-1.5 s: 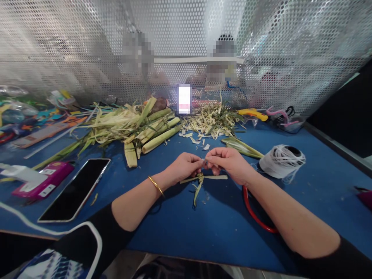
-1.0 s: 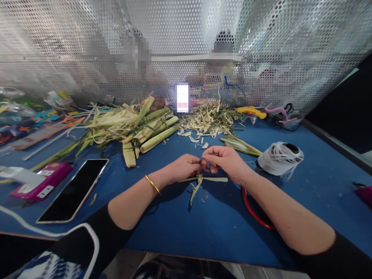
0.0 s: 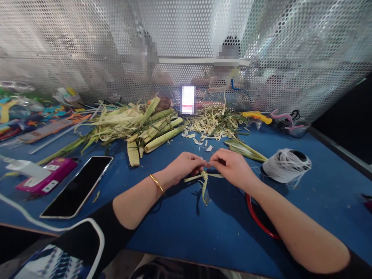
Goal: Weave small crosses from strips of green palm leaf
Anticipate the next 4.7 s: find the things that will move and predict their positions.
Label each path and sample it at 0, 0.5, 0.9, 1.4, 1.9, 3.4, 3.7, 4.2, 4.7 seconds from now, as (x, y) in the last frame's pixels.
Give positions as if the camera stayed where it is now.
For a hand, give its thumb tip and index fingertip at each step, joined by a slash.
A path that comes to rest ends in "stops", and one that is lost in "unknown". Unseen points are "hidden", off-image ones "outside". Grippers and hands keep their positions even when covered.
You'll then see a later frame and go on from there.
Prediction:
small knotted leaf-strip cross: (205, 176) (204, 174) (203, 173) (201, 172) (203, 172) (206, 167) (205, 163) (201, 166) (204, 167)
left hand: (208, 162)/(208, 169) (208, 167)/(206, 166) (205, 167)/(206, 164) (198, 162)/(204, 161) (205, 162)/(208, 158) (200, 150)/(197, 158) (203, 147)/(203, 157) (198, 148)/(198, 157) (204, 150)/(205, 152)
right hand: (212, 162)/(212, 168) (209, 170)/(212, 174) (211, 169)/(200, 152) (210, 168)/(201, 157) (207, 165)/(200, 162) (213, 154)/(214, 160) (210, 156)/(213, 163) (206, 161)/(208, 168) (205, 160)/(208, 166)

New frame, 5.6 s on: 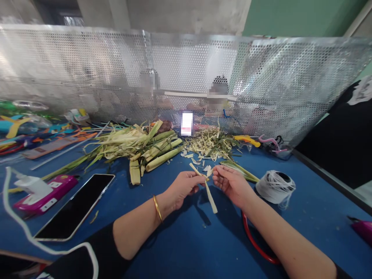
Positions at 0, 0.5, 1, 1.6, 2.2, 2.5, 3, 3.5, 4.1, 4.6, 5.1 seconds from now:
small knotted leaf-strip cross: (205, 179) (201, 180) (194, 176) (196, 173) (196, 174) (197, 175) (198, 177) (199, 174) (209, 179) (221, 186) (221, 187)
scissors with red and yellow handles: (245, 213) (245, 213) (250, 211) (239, 210) (228, 213) (228, 210) (225, 210) (230, 207) (227, 176) (235, 178) (236, 178)
left hand: (209, 178)/(206, 184) (204, 179)/(204, 186) (199, 177)/(197, 182) (199, 168)/(200, 175) (200, 169)/(201, 176) (201, 171)/(201, 178) (203, 173)/(202, 181) (203, 170)/(204, 177) (209, 180)/(206, 181) (211, 172)/(211, 184) (218, 188)/(218, 189)
right hand: (214, 168)/(215, 170) (214, 170)/(215, 170) (266, 231)/(258, 217) (240, 230)/(228, 205) (234, 217)/(220, 208) (228, 211)/(219, 210) (215, 213)/(212, 209) (221, 210)/(216, 201) (214, 181)/(221, 169) (220, 184)/(224, 174) (221, 181)/(224, 175)

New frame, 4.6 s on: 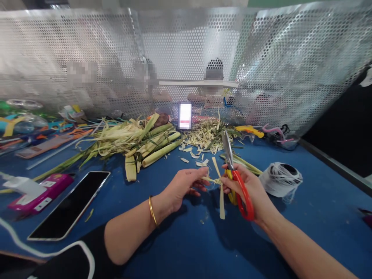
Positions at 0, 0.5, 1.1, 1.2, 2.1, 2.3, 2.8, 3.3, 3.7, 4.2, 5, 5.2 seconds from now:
small knotted leaf-strip cross: (219, 181) (219, 183) (217, 181) (216, 178) (214, 180) (210, 175) (201, 167) (202, 169) (203, 170) (207, 170) (208, 174) (187, 157)
scissors with red and yellow handles: (232, 174) (234, 174) (232, 175) (232, 174) (233, 174) (235, 171) (237, 181) (232, 185) (233, 186) (234, 172) (231, 177) (233, 183)
left hand: (208, 167)/(209, 180) (216, 184)/(216, 184) (214, 182)/(213, 187) (213, 180)/(212, 185) (215, 182)/(213, 183) (212, 177)/(211, 177) (200, 169)/(202, 168) (201, 171)/(203, 172) (202, 172)/(204, 171) (205, 172)/(205, 170) (210, 173)/(207, 177) (187, 155)/(189, 156)
right hand: (217, 180)/(223, 169) (219, 177)/(222, 170) (218, 177)/(219, 171) (220, 177)/(220, 170) (222, 174)/(222, 169) (224, 176)/(224, 166) (228, 192)/(224, 176) (225, 196)/(219, 182) (225, 195)/(220, 182) (222, 181)/(222, 168) (218, 185)/(220, 170) (223, 193)/(220, 176)

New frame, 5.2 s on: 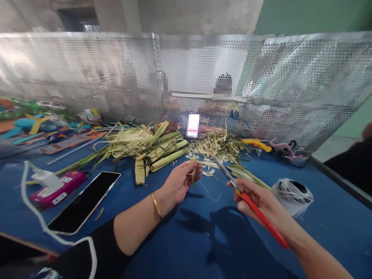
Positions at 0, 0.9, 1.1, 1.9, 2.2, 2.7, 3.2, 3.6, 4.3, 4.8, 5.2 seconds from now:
small knotted leaf-strip cross: (196, 165) (197, 168) (197, 168) (197, 169) (198, 169) (200, 176) (206, 175) (204, 179) (207, 181) (209, 180) (210, 183)
scissors with red and yellow handles: (242, 195) (236, 196) (237, 196) (239, 191) (227, 204) stops
left hand: (197, 163)/(198, 164) (198, 164)/(201, 167) (198, 164)/(202, 167) (198, 166)/(201, 166) (203, 169)/(202, 167) (209, 176)/(205, 174) (211, 173)/(204, 182) (209, 172)/(203, 180) (212, 170)/(205, 189) (217, 183)/(211, 190) (217, 187)/(210, 193)
right hand: (231, 203)/(228, 187) (226, 202)/(226, 189) (227, 203)/(225, 190) (231, 193)/(236, 184) (232, 206)/(220, 196) (200, 179)/(203, 189) (207, 184)/(214, 197) (207, 185)/(213, 199) (213, 177)/(211, 175) (213, 178)/(212, 181) (213, 178)/(213, 181)

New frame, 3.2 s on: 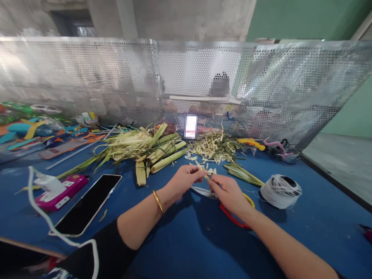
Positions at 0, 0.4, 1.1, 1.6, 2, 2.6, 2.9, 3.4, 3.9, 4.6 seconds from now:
small knotted leaf-strip cross: (205, 174) (204, 178) (207, 179) (209, 179) (209, 181) (211, 179) (212, 178) (211, 176) (214, 180) (214, 179)
left hand: (210, 172)/(204, 181) (208, 171)/(202, 179) (211, 169)/(205, 187) (216, 181)/(210, 188) (215, 184)/(210, 191) (219, 185)/(216, 192) (218, 184)/(214, 192) (218, 181)/(212, 188) (221, 191)/(214, 188) (215, 189)/(212, 193)
right hand: (207, 182)/(214, 195) (206, 183)/(212, 197) (212, 176)/(210, 174) (212, 177)/(211, 180) (212, 176)/(212, 179) (213, 173)/(215, 179) (213, 174)/(215, 178) (215, 171)/(212, 172) (214, 173)/(215, 174) (212, 176)/(213, 178)

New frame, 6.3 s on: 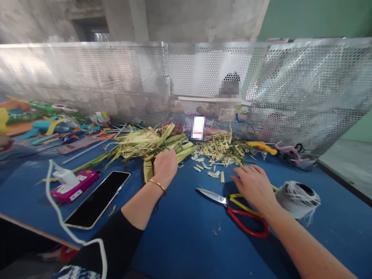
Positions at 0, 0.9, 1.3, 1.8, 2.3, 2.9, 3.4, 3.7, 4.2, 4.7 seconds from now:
broad pale green husk leaf: (188, 164) (219, 172) (214, 183) (216, 177) (208, 172) (211, 169) (215, 172) (215, 172) (215, 173) (219, 175)
right hand: (234, 175)/(232, 174) (220, 178)/(217, 176) (215, 185)/(219, 187) (222, 174)/(220, 177) (214, 196)/(212, 199) (222, 181)/(223, 174) (224, 178)/(225, 179) (227, 174)/(229, 180) (225, 177)/(223, 174) (226, 178)/(224, 181)

